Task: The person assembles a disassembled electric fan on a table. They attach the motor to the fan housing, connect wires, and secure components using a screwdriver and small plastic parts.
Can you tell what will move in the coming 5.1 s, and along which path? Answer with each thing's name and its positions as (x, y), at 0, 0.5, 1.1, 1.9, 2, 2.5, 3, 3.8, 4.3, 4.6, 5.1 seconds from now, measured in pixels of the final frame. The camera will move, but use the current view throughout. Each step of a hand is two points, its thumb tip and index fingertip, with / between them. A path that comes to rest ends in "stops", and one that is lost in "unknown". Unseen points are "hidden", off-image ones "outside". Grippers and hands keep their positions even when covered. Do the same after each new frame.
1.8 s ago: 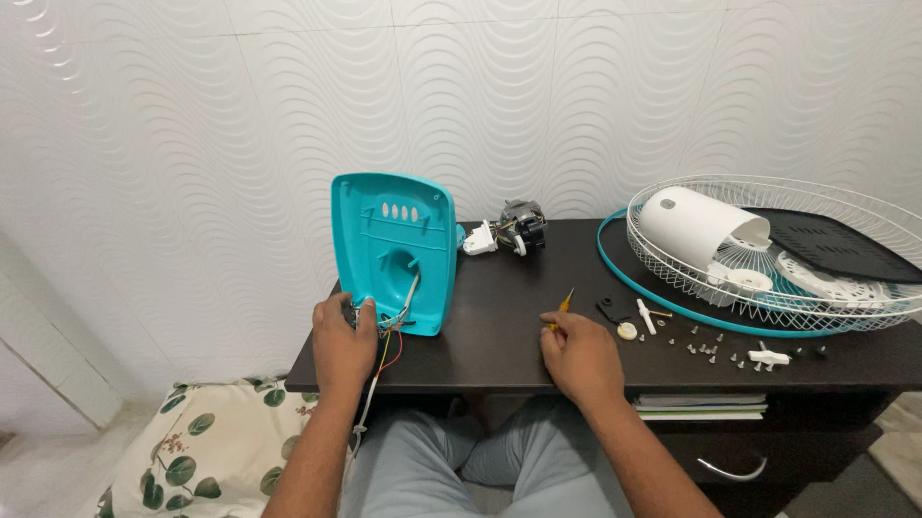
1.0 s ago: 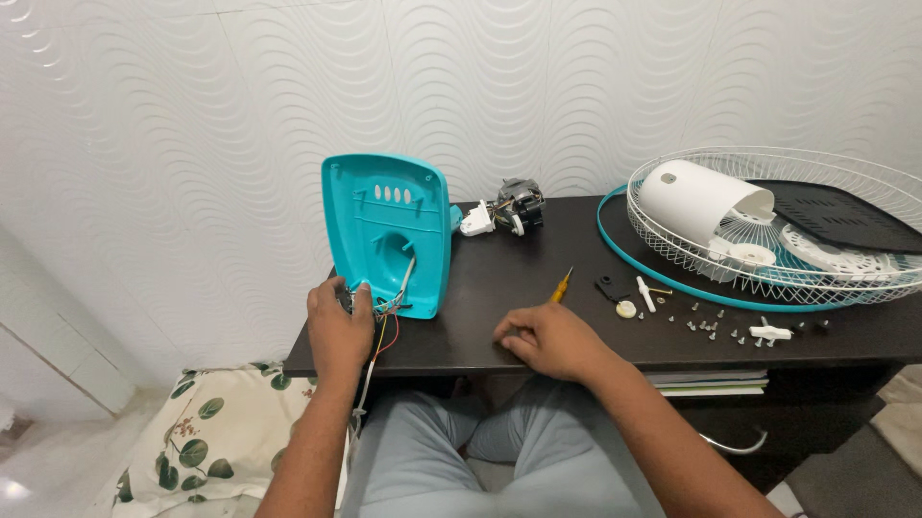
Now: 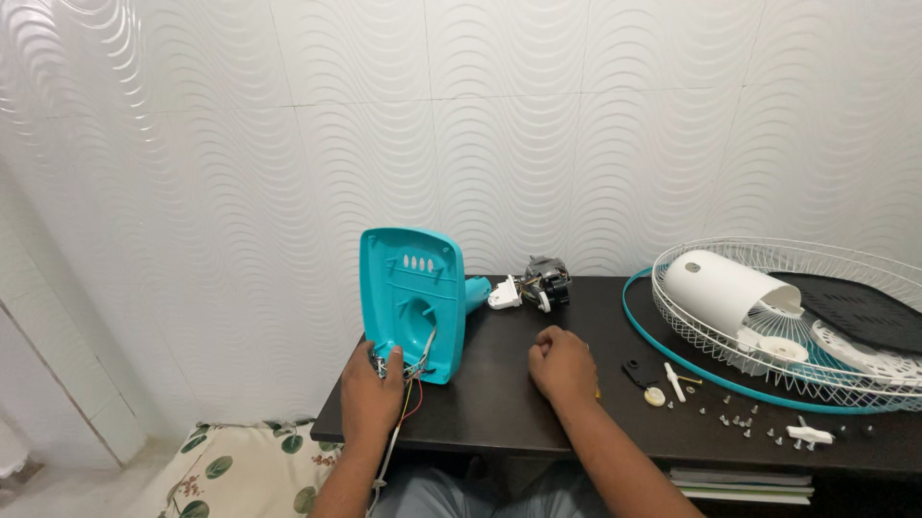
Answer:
grey metal fan motor: (545, 282) (545, 282) (545, 282) (545, 282) (545, 282) (545, 282) (545, 282) (545, 282) (548, 282) (549, 284) (556, 299)
push-button switch block with wires: (379, 364) (374, 371) (361, 398) (361, 398) (361, 398) (361, 398) (343, 379) (325, 364) stops
left hand: (396, 350)/(368, 342) (397, 351)/(367, 339) (464, 355)/(427, 323) (403, 381)/(395, 337) (401, 382)/(392, 339) (416, 363)/(370, 330) (402, 374)/(356, 356) (400, 353)/(368, 341) (407, 358)/(374, 347) (408, 360)/(372, 344) (409, 357)/(380, 337)
right hand: (536, 348)/(541, 340) (538, 355)/(565, 329) (539, 353)/(571, 328) (540, 353)/(577, 324) (542, 352)/(579, 325) (538, 356)/(565, 325) (528, 355)/(533, 347) (522, 352)/(535, 354) (562, 307)/(575, 265) (563, 306)/(581, 269) (561, 306)/(572, 301)

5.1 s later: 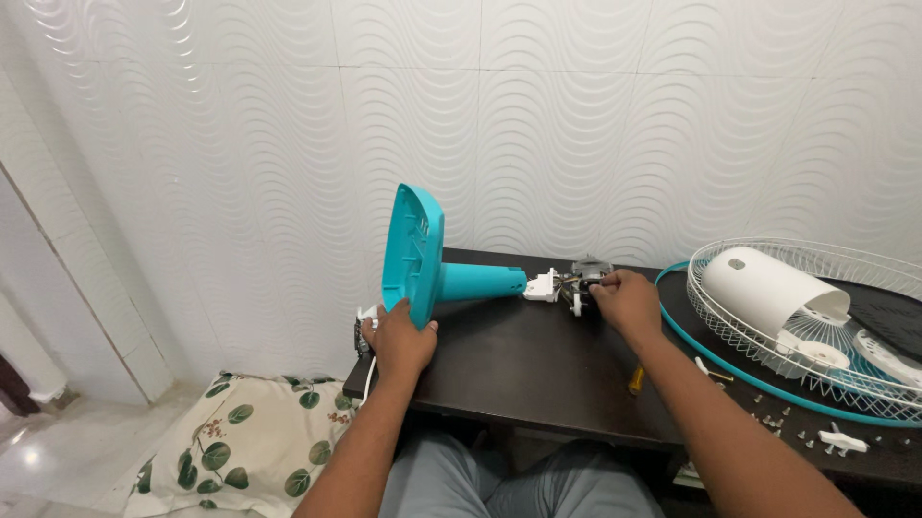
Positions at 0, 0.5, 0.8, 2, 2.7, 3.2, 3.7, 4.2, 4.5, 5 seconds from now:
teal fan base with stand: (428, 268) (437, 257) (442, 255) (455, 246) stops
grey metal fan motor: (591, 279) (575, 307) (555, 322) (553, 350) (556, 349) (559, 346) stops
left hand: (435, 325)/(407, 302) (434, 309)/(420, 299) (436, 311)/(423, 296) (430, 306)/(394, 258) (466, 314)/(437, 256) (529, 379)/(539, 309) (525, 373)/(535, 311) (526, 373)/(534, 309) (527, 372)/(533, 308) (532, 379)/(528, 306)
right hand: (593, 287)/(605, 283) (557, 321)/(567, 314) (554, 316)/(567, 309) (584, 323)/(570, 314) (580, 326)/(579, 315) (577, 325)/(590, 300) (606, 374)/(618, 364) (719, 352)/(716, 344) (737, 381)/(737, 370) (696, 377)/(712, 371)

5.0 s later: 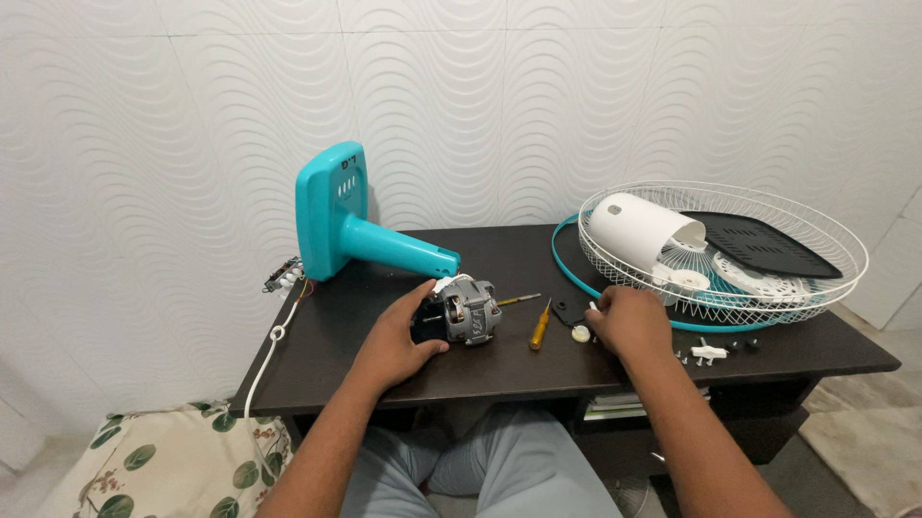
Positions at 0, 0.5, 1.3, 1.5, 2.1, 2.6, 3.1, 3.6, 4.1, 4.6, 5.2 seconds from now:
white plastic shaft pin: (594, 308) (581, 282) (457, 343) (452, 346) (454, 355) (442, 351) (437, 346) (437, 350) (438, 351) (448, 356) (450, 360)
small cream plastic gear: (581, 332) (581, 332) (581, 332) (581, 332) (580, 335) (579, 336) (580, 327) (486, 348) (489, 342) (482, 356) (482, 359)
left hand: (446, 348)/(431, 279) (421, 319)/(404, 273) (459, 354)/(453, 325) (455, 361)/(445, 319) (458, 364)/(452, 324) (447, 357)/(445, 328) (439, 351)/(437, 330) (431, 359)/(426, 335) (433, 363)/(424, 339) (451, 366)/(445, 344) (452, 368)/(446, 345)
right hand: (591, 316)/(604, 308) (585, 295)/(589, 278) (467, 356)/(478, 332) (459, 360)/(473, 340) (509, 346)/(520, 336) (575, 347)/(591, 307) (576, 335)/(589, 302) (490, 362)/(495, 310) (490, 357)/(500, 300) (484, 372)/(482, 297) (484, 376)/(477, 297)

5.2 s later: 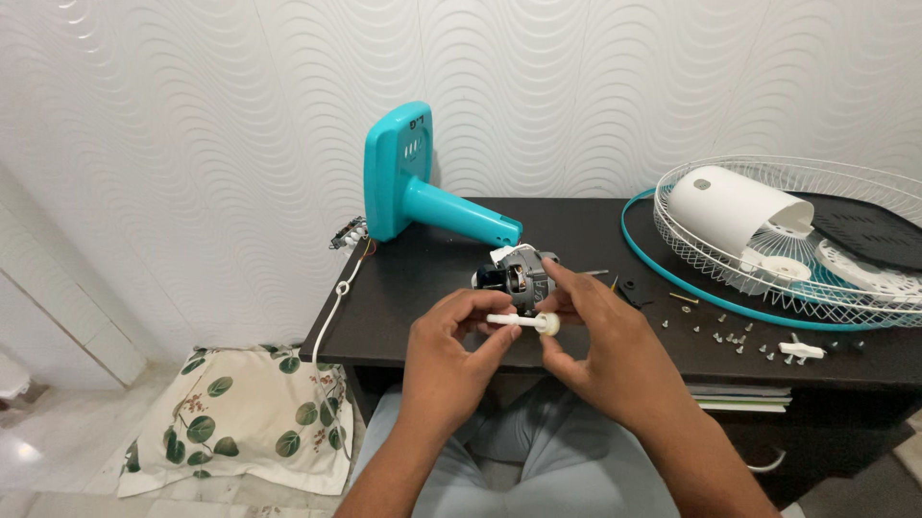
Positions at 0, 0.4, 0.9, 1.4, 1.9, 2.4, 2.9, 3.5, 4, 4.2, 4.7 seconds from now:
white plastic shaft pin: (519, 321) (525, 328) (528, 333) (535, 325) (517, 325) (507, 334) (501, 322) (495, 301) (495, 296) stops
small cream plastic gear: (547, 324) (536, 331) (526, 331) (525, 333) (522, 336) (509, 335) (504, 323) (497, 304) (496, 296) stops
left hand: (515, 331)/(510, 307) (519, 332)/(512, 305) (511, 340)/(503, 314) (511, 346)/(518, 329) (505, 330)/(519, 329) (497, 322)/(506, 334) (491, 308)/(499, 321) (479, 297)/(494, 304) (486, 301)/(488, 295) stops
right hand: (546, 343)/(546, 260) (530, 348)/(538, 261) (531, 345)/(553, 270) (530, 337)/(553, 279) (516, 343)/(558, 267) (503, 353)/(541, 279) (513, 353)/(521, 332) (504, 329)/(511, 324) (499, 317)/(505, 321) stops

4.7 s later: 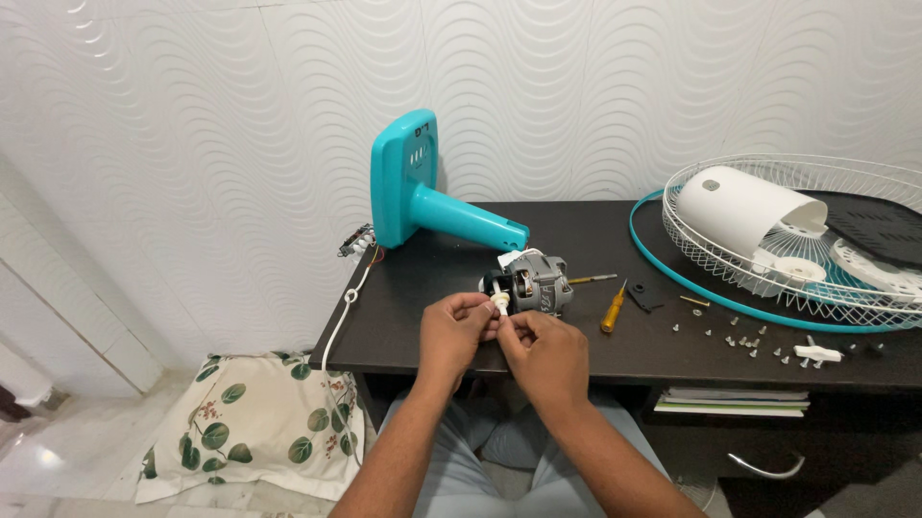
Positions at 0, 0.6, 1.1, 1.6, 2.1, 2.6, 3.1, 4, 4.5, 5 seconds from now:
left hand: (490, 304)/(493, 300) (479, 297)/(474, 258) (490, 311)/(493, 266) (490, 307)/(494, 271) stops
right hand: (503, 321)/(509, 326) (500, 316)/(509, 321) (501, 312)/(511, 314) (501, 310)/(511, 301) (501, 303)/(514, 301) (505, 303)/(514, 297) (506, 303)/(512, 294) (505, 303)/(518, 294) (505, 305)/(513, 291) (505, 301)/(515, 299)

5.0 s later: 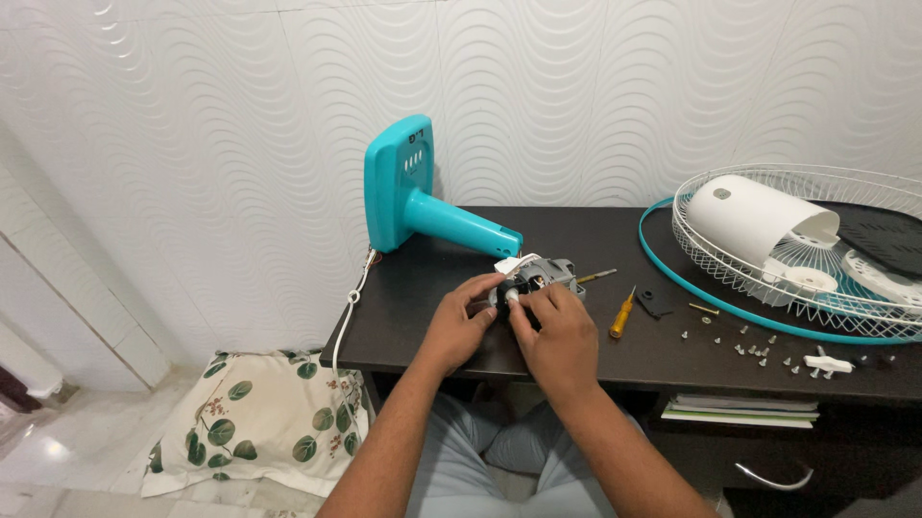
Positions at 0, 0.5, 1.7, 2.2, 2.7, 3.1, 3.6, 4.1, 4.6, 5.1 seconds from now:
white plastic shaft pin: (513, 298) (513, 297) (515, 302) (523, 307) (548, 289) (568, 288) (547, 292) (537, 294) (537, 293) (522, 305)
small cream plastic gear: (511, 295) (511, 294) (510, 297) (516, 303) (552, 289) (569, 288) (552, 292) (540, 294) (540, 293) (523, 305)
left hand: (495, 313)/(505, 277) (494, 313)/(505, 275) (500, 319)/(499, 275) (502, 315)/(497, 271) (503, 316)/(504, 274) (500, 315)/(501, 275) (501, 309)/(495, 272) (502, 310)/(500, 280) (502, 309)/(497, 284) (520, 328)/(516, 286)
right hand: (512, 305)/(522, 303) (512, 304)/(521, 300) (520, 315)/(527, 296) (528, 312)/(536, 309) (577, 293)/(569, 297) (598, 290)/(590, 298) (576, 291)/(572, 293) (562, 296)/(558, 289) (563, 295)/(559, 290) (548, 302)/(543, 300)

